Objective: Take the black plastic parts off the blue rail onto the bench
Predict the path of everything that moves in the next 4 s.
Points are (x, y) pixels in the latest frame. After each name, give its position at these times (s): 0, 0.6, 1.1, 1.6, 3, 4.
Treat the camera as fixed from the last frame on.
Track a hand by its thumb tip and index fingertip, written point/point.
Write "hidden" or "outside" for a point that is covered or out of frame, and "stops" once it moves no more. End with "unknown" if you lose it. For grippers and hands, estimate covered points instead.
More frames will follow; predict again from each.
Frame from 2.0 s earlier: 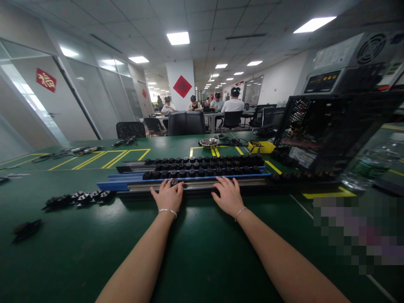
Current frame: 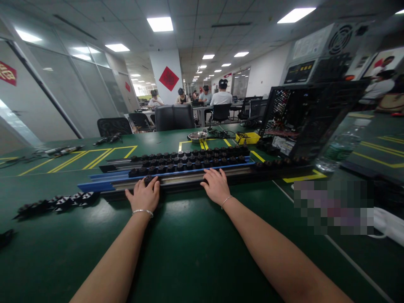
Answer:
black plastic part: (148, 180) (139, 181) (132, 182) hidden (117, 185) hidden
left hand: (157, 183)/(156, 177) (146, 182)/(147, 178) (140, 183)/(140, 179) unknown

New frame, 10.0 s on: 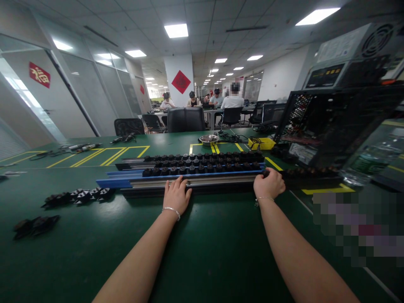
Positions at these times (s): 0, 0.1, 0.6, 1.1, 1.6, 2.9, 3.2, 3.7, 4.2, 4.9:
black plastic part: (266, 174) (266, 174) (263, 174) (260, 174) (256, 174) (249, 175) (247, 175) (244, 176) (242, 176) (238, 176)
right hand: (262, 177)/(265, 169) (262, 177)/(265, 170) (260, 177)/(263, 169) (257, 176)/(261, 169) (253, 177)/(256, 169) (246, 177)/(248, 170) (244, 177)/(245, 170) (241, 176)/(242, 171) (238, 176)/(242, 170) (242, 173)/(242, 176)

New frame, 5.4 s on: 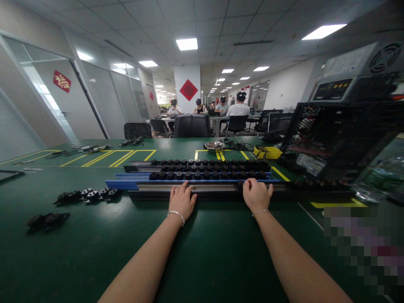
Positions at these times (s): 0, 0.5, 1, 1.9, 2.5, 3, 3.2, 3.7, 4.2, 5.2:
black plastic part: (241, 185) (238, 185) (235, 185) (231, 185) (226, 185) (221, 185) (219, 185) (215, 185) (212, 185) (206, 185)
right hand: (246, 182)/(245, 184) (246, 182)/(243, 184) (243, 183)/(240, 185) (240, 184)/(236, 187) (237, 185)/(231, 188) (232, 188)/(226, 189) (230, 189)/(224, 190) (225, 192)/(219, 189) (222, 195)/(216, 189) (220, 200)/(210, 188)

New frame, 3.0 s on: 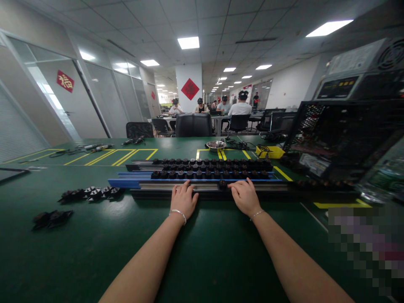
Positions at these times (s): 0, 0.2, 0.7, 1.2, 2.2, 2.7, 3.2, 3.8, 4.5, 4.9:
black plastic part: (223, 184) (221, 184) (217, 185) (214, 185) (208, 184) (206, 184) (204, 184) (202, 184) (199, 183) (196, 183)
left hand: (197, 193)/(195, 187) (197, 193)/(195, 187) (199, 195)/(198, 184) (205, 200)/(208, 187) (206, 203)/(212, 187) (208, 204)/(212, 185) (209, 204)/(210, 186) (204, 202)/(208, 186) (203, 201)/(206, 185) (202, 199)/(202, 185)
right hand: (233, 188)/(227, 189) (231, 189)/(226, 189) (227, 192)/(220, 189) (224, 195)/(217, 189) (221, 199)/(212, 188) (223, 197)/(212, 185) (220, 199)/(212, 186) (221, 197)/(217, 188) stops

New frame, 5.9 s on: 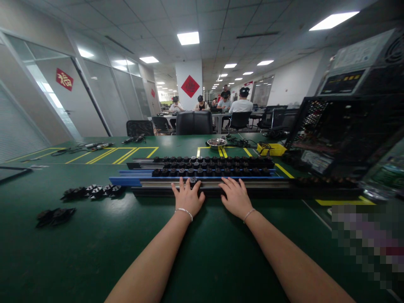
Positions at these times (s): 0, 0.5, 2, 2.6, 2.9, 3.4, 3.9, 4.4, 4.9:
black plastic part: (193, 181) (191, 181) (183, 180) (181, 180) (180, 180) (177, 181) (175, 181) (172, 181) (170, 180)
left hand: (203, 193)/(200, 181) (198, 188)/(197, 181) (189, 185)/(190, 181) (186, 185)/(187, 181) (185, 185)/(186, 181) (182, 184)/(184, 182) (180, 184)/(182, 182) (177, 184)/(180, 182) (175, 184)/(177, 183)

